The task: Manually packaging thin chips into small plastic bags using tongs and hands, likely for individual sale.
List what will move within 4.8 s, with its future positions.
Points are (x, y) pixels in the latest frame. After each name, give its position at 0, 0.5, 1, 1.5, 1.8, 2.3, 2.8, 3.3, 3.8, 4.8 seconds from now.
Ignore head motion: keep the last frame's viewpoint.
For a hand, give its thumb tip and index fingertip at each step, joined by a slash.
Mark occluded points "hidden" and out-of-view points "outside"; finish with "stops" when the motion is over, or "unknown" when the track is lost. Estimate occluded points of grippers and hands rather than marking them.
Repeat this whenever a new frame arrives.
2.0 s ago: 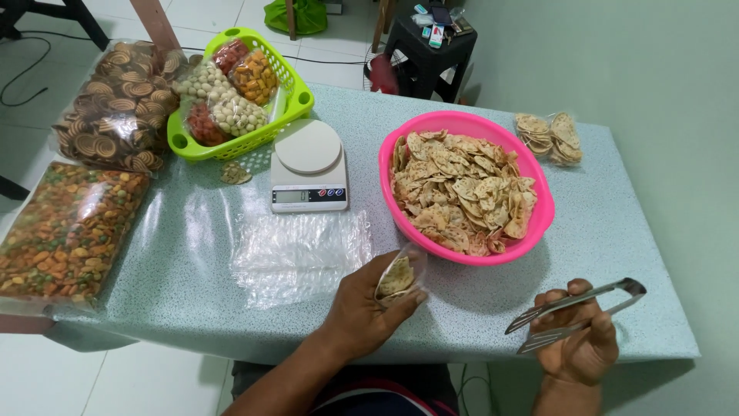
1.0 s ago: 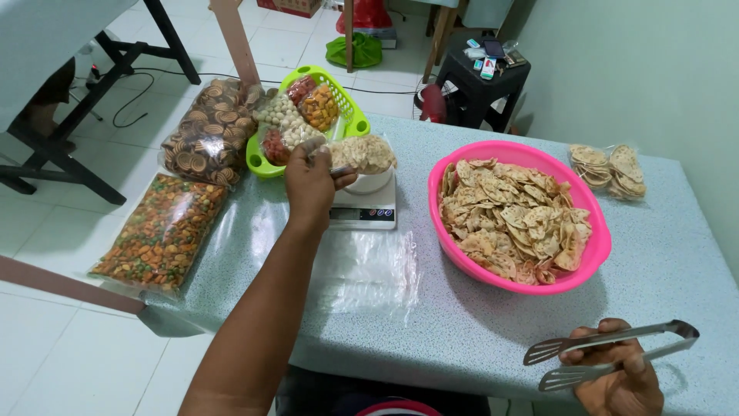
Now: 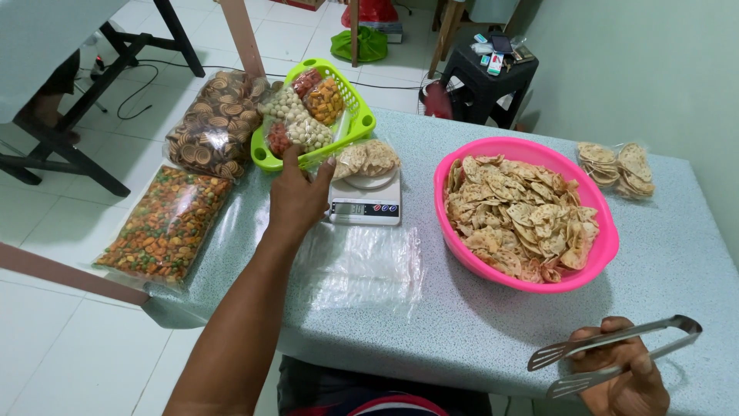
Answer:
metal tongs: (617, 351) (620, 346) (626, 323) (560, 303) stops
small clear bag filled with chips: (366, 159) (364, 159) (380, 245) (447, 312) (455, 316) (446, 318) (454, 321) (457, 319) (464, 331) (463, 324)
left hand: (329, 160)/(305, 147) (329, 166)/(320, 134) (369, 210)/(352, 168) (442, 291)/(435, 246) (452, 309)/(450, 257) (446, 343)/(451, 275) (455, 342)/(458, 312) (465, 337)/(466, 310) (462, 321)/(461, 310) (449, 306)/(446, 307)
right hand: (639, 358)/(604, 325) (631, 348)/(599, 319) (582, 299)/(626, 298) (592, 309)/(613, 302) (486, 334)/(492, 303) (471, 319)/(473, 309) (490, 322)/(489, 313) (482, 330)/(477, 325) (504, 324)/(509, 315) (496, 321)/(491, 316)

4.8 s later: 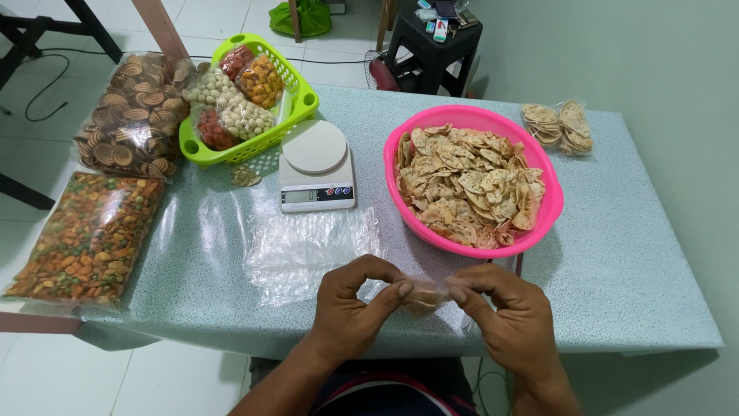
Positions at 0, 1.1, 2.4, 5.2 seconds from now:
small clear bag filled with chips: (424, 298) (421, 292) (409, 295) hidden
left hand: (406, 283)/(404, 284) (403, 281)/(401, 261) (411, 311)/(411, 279) (253, 187)/(252, 161)
right hand: (454, 291)/(450, 286) (450, 286)/(453, 268) (418, 308)/(419, 280) unknown

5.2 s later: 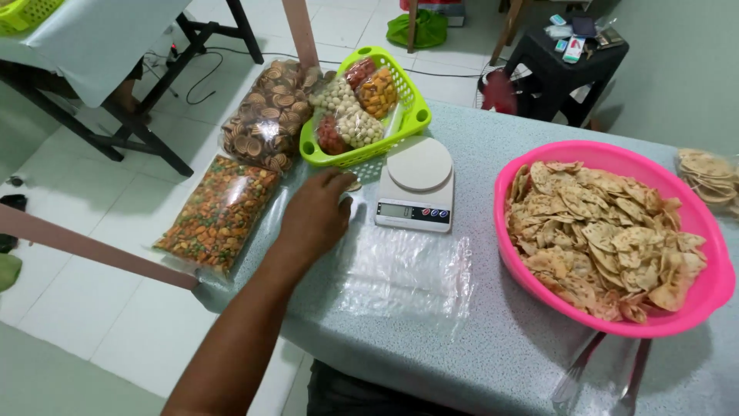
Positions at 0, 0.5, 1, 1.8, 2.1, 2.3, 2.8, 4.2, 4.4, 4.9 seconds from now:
single thin round chip: (351, 184) (416, 193) (531, 208) hidden hidden hidden hidden hidden hidden hidden
small clear plastic bag: hidden hidden hidden (428, 283) (427, 283) (426, 278) outside (485, 391) (486, 391) (494, 404)
left hand: (350, 203)/(355, 177) (358, 191)/(348, 178) (534, 240)/(539, 173) (411, 295)/(423, 281) (419, 291)/(422, 284) (413, 278)/(416, 271) outside/(493, 415) (477, 385)/(480, 341) (475, 378)/(480, 345) (489, 390)/(494, 349)

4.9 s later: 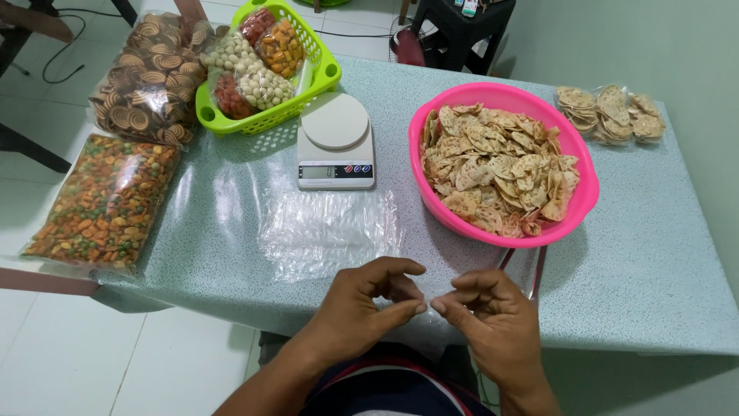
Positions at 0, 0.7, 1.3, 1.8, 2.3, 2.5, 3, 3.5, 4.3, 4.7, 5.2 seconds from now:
metal tongs: (523, 272) (523, 272) (523, 272) (523, 272) (523, 272) (523, 272) (544, 278) (569, 285) (714, 141) (603, 107) (657, 136)
small clear plastic bag: (430, 321) (428, 319) (437, 289) (427, 296) (433, 299) (433, 293) (438, 289) (441, 287) (439, 284) stops
left hand: (423, 309)/(424, 272) (420, 307)/(426, 272) (399, 258)/(406, 231) (400, 322)/(430, 297) (410, 295)/(411, 291) (411, 295)/(411, 291) (415, 294)/(418, 288) (416, 293)/(420, 286) (415, 290)/(416, 285) stops
right hand: (437, 306)/(455, 286) (439, 314)/(440, 283) (465, 338)/(469, 326) (438, 313)/(435, 298) (483, 292)/(492, 293) (506, 274)/(548, 259) (515, 274)/(544, 255) (533, 290)/(557, 266) (579, 173)/(605, 144) (514, 151)/(532, 138) (542, 188)/(561, 160)

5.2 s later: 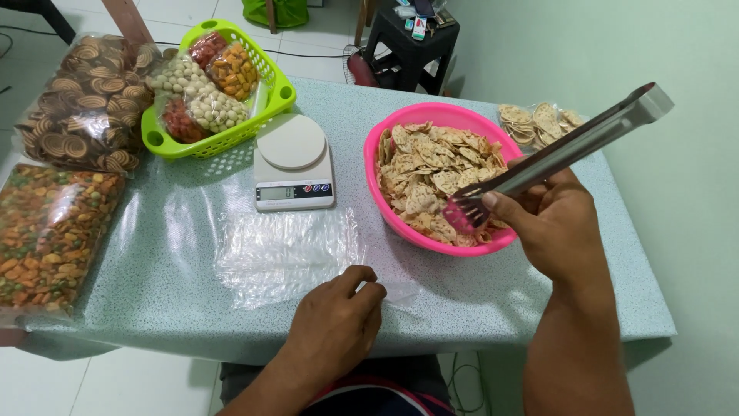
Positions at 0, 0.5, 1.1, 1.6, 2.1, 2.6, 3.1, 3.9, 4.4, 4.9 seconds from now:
metal tongs: (557, 156) (600, 165) (451, 232) (516, 186) (502, 169) (568, 189) (525, 241) (581, 228) (466, 288) (501, 295)
small clear plastic bag: (400, 292) (403, 291) (413, 297) (411, 297) (412, 299) (411, 299) (405, 304) (410, 266) (412, 286) (412, 267)
small thin chip piece: hidden hidden (415, 287) (402, 304) (402, 302) (402, 303) (399, 308) (401, 271) hidden hidden
thin chip: hidden hidden hidden hidden hidden (437, 218) (412, 288) hidden hidden hidden
left hand: (376, 301)/(377, 296) (380, 300)/(381, 293) (389, 305)/(389, 301) (383, 305)/(385, 302) (385, 305)/(385, 301) (380, 304)/(385, 299) (380, 311)/(384, 306) (390, 276)/(394, 266) (405, 291)/(407, 285) (399, 298)/(405, 254)
right hand: (486, 199)/(501, 173) (510, 206)/(529, 175) (439, 287)/(443, 259) (475, 245)/(480, 204) (454, 216)/(465, 189) (517, 210)/(529, 177) (478, 282)/(488, 240) (523, 251)/(546, 215) (422, 316)/(421, 282) (423, 312)/(420, 284)

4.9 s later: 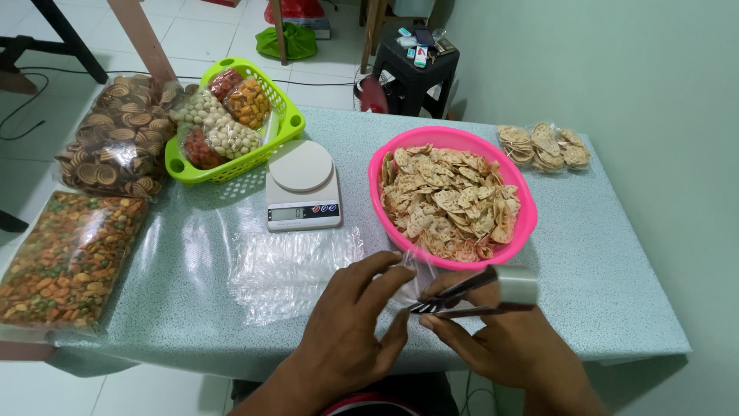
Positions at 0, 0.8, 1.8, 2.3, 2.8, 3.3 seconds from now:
metal tongs: (476, 294) (588, 325) (587, 294) (612, 245) (546, 267) (647, 223)
small clear plastic bag: (413, 281) (421, 298) (431, 280) (430, 258) (432, 258) (432, 264)
thin chip: hidden hidden hidden hidden (485, 214) (494, 193)
left hand: (402, 311)/(406, 268) (409, 342)/(426, 323) (417, 301)/(416, 297) (412, 293)/(420, 287) (407, 288)/(418, 282) (403, 286)/(417, 281)
right hand: (425, 323)/(422, 297) (478, 349)/(487, 315) (491, 333)/(497, 278) (513, 244)/(547, 207) (494, 250)/(505, 223) (585, 222)/(614, 200)

